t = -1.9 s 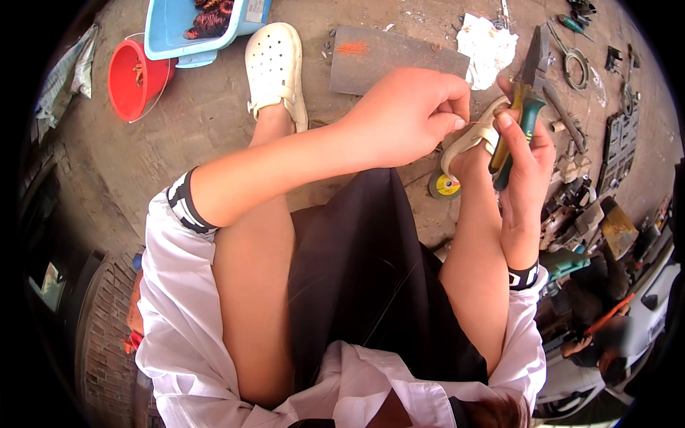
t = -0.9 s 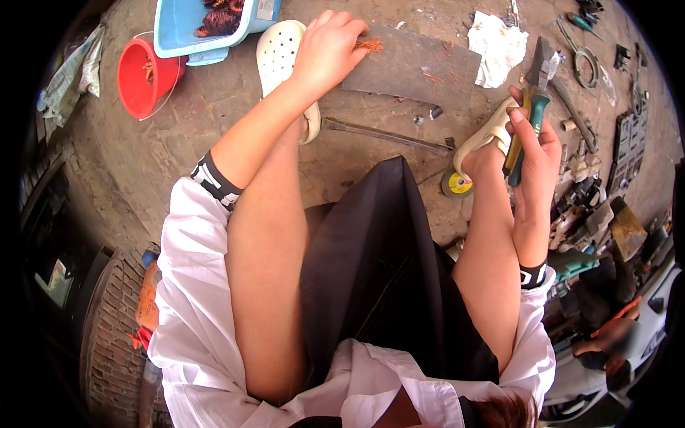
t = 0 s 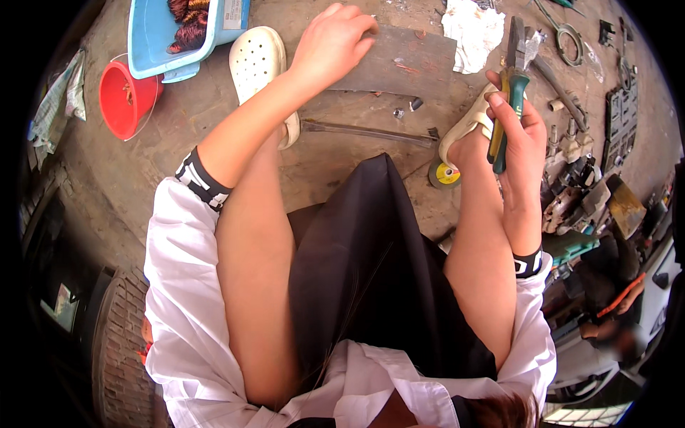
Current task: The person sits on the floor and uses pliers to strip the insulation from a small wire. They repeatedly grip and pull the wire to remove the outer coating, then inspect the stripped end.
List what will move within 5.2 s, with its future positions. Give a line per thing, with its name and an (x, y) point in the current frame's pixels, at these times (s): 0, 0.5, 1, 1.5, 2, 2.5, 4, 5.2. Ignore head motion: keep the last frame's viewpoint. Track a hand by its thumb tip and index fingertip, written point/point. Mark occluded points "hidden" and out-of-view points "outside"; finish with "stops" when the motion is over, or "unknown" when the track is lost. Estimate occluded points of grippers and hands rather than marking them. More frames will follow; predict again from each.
green and yellow pliers: (514, 81) (513, 81) (500, 79) (498, 78) (503, 79) (491, 81) (484, 103) (473, 87)
short thin copper wire: (421, 34) (420, 38) (437, 77) (471, 100) (486, 120) hidden (447, 41) (421, 37)
left hand: (370, 40)/(370, 31) (408, 45)/(416, 35) (426, 73)/(423, 68) (464, 100)/(462, 94) (478, 117)/(475, 105) (456, 107)/(471, 97) (440, 45)/(439, 51) (411, 49)/(408, 46)
right hand: (495, 98)/(490, 92) (494, 100)/(489, 95) (477, 101)/(474, 91) (475, 105)/(472, 100) (495, 116)/(486, 112) (471, 115)/(465, 105) (462, 139)/(470, 130) (479, 120)/(483, 93)

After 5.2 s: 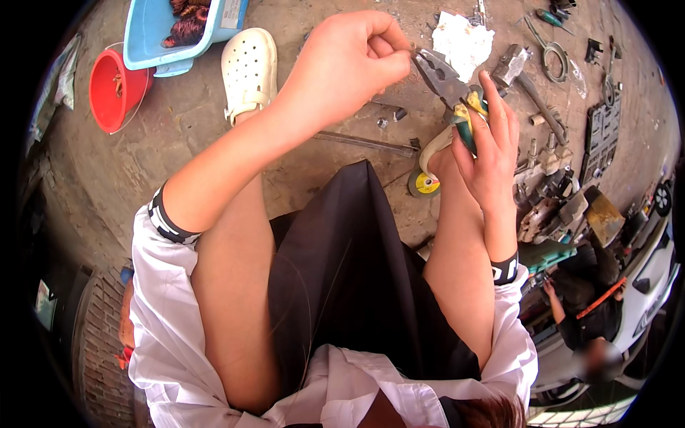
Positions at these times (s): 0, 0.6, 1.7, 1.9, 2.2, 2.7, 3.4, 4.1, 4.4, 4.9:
green and yellow pliers: (458, 101) (460, 96) (462, 101) (457, 113) (443, 137) (446, 146) (449, 138) (447, 140) (448, 138) (448, 134)
short thin copper wire: (414, 51) (413, 52) (413, 55) (409, 66) (392, 106) (401, 113) (402, 93) (412, 102) (414, 102) (416, 93)
left hand: (403, 62)/(400, 59) (403, 62)/(399, 59) (400, 59)/(394, 55) (396, 66)/(393, 65) (382, 107)/(374, 111) (386, 116)/(390, 110) (389, 97)/(390, 92) (400, 104)/(399, 104) (403, 105)/(404, 102) (406, 101)/(401, 98)
right hand: (462, 132)/(467, 106) (459, 130)/(466, 99) (460, 136)/(468, 109) (458, 145)/(465, 121) (450, 164)/(453, 143) (449, 174)/(451, 155) (446, 168)/(451, 149) (443, 169)/(442, 150) stops

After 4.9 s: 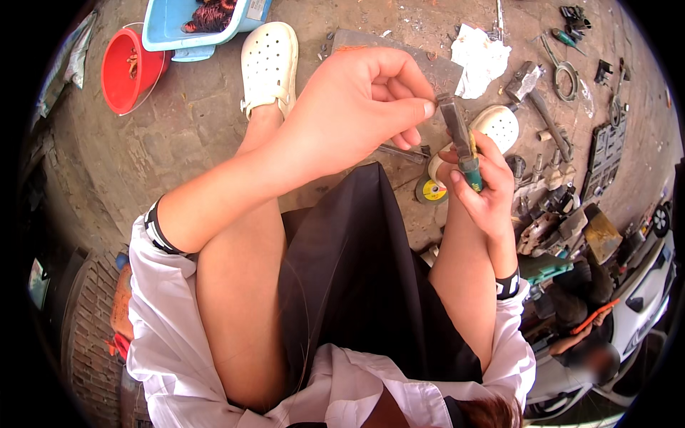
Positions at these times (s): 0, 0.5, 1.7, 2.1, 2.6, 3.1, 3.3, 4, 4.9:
green and yellow pliers: (462, 144) (465, 136) (465, 143) (465, 153) (467, 164) (465, 172) (465, 173) (465, 158) (462, 140)
short thin copper wire: (438, 103) (443, 92) (442, 111) (445, 130) (446, 140) (441, 152) (439, 154) (434, 123) (432, 93)
left hand: (433, 110)/(427, 107) (429, 101)/(428, 95) (432, 112)/(437, 122) (432, 128)/(436, 140) (425, 144)/(434, 152) (420, 154)/(427, 167) (421, 152)/(427, 169) (423, 119)/(429, 129) (418, 98)/(417, 98)
right hand: (454, 174)/(451, 157) (458, 167)/(456, 152) (454, 174)/(446, 159) (455, 178)/(448, 166) (456, 186)/(448, 170) (457, 189)/(461, 174) (457, 192)/(459, 175) (458, 183)/(453, 164) (457, 168)/(460, 150)

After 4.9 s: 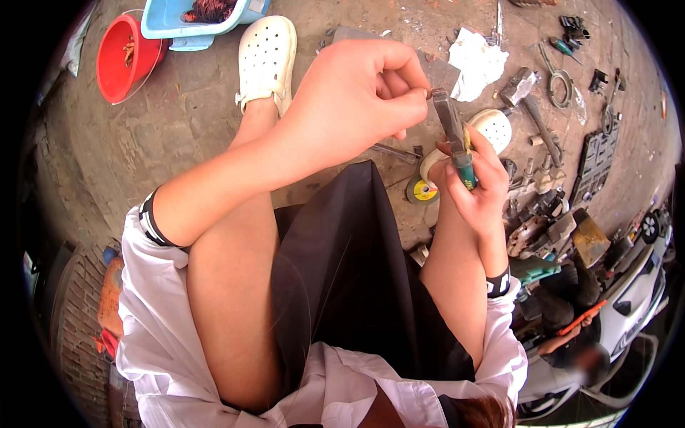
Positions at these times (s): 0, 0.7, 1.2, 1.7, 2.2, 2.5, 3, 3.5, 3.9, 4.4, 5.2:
green and yellow pliers: (457, 141) (454, 123) (450, 117) (453, 119) (447, 124) (452, 129) (458, 125) stops
short thin copper wire: (430, 94) (433, 63) (432, 56) (439, 49) (431, 52) (429, 47) (440, 59) (440, 60) (439, 61) (443, 66) (441, 78)
left hand: (418, 98)/(417, 98) (412, 67)/(415, 60) (410, 60)/(412, 54) (408, 61)/(411, 51) (412, 57)/(405, 49) (425, 47)/(421, 54) (427, 54)/(427, 67) unknown
right hand: (450, 168)/(454, 151) (442, 154)/(444, 140) (444, 147)/(438, 137) (442, 152)/(432, 146) (438, 167)/(425, 166) (437, 169)/(428, 162) (440, 157)/(433, 147) (441, 156)/(434, 146) (438, 158)/(432, 147) (444, 154)/(438, 143) (441, 160)/(433, 155)

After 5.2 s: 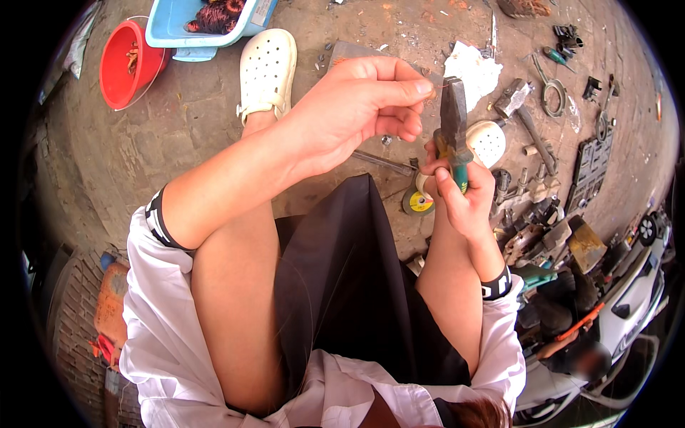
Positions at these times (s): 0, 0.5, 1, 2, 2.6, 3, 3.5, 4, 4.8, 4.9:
green and yellow pliers: (453, 139) (497, 125) (517, 141) (508, 156) (511, 149) (508, 164) (523, 149) (522, 148) (479, 127) (482, 130)
short thin copper wire: (435, 94) (451, 134) (459, 163) (449, 167) (455, 167) (437, 177) (453, 161) (457, 162) (429, 144) (417, 136)
left hand: (426, 82)/(425, 96) (437, 127)/(431, 141) (449, 160)/(439, 167) (435, 169)/(438, 177) (439, 171)/(442, 168) (424, 150)/(427, 154) (439, 151)/(435, 156) (441, 158)/(441, 157) (413, 137)/(411, 138) (404, 127)/(402, 128)
right hand: (435, 172)/(428, 167) (464, 154)/(459, 133) (466, 167)/(467, 161) (450, 178)/(460, 167) (455, 175)/(466, 167) (448, 182)/(459, 174) (468, 170)/(475, 164) (474, 166)/(477, 166) (452, 155)/(453, 159) (455, 153)/(455, 154)

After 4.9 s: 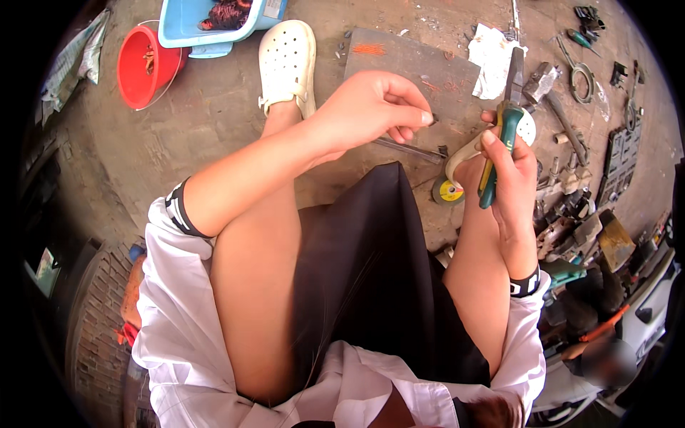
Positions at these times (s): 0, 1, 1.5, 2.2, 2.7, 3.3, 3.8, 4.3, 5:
green and yellow pliers: (507, 113) (514, 112) (517, 118) (515, 117) (510, 117) (517, 116) (517, 119) (521, 118) (530, 125)
short thin copper wire: hidden (428, 85) (428, 85) (440, 93) (448, 99) (488, 134) (492, 144) (495, 149) (495, 158)
left hand: (425, 112)/(423, 113) (372, 59)/(372, 53) (410, 80)/(413, 72) (419, 95)/(423, 87) (437, 101)/(435, 93) (475, 127)/(474, 122) (485, 139)/(482, 135) (475, 127)/(498, 121) (454, 134)/(476, 135)
right hand: (480, 138)/(480, 140) (494, 125)/(486, 122) (499, 128)/(490, 125) (494, 129)/(486, 123) (486, 130)/(481, 127) (483, 139)/(480, 137) (484, 150)/(486, 150) (496, 154)/(492, 151) (494, 167)/(498, 167)

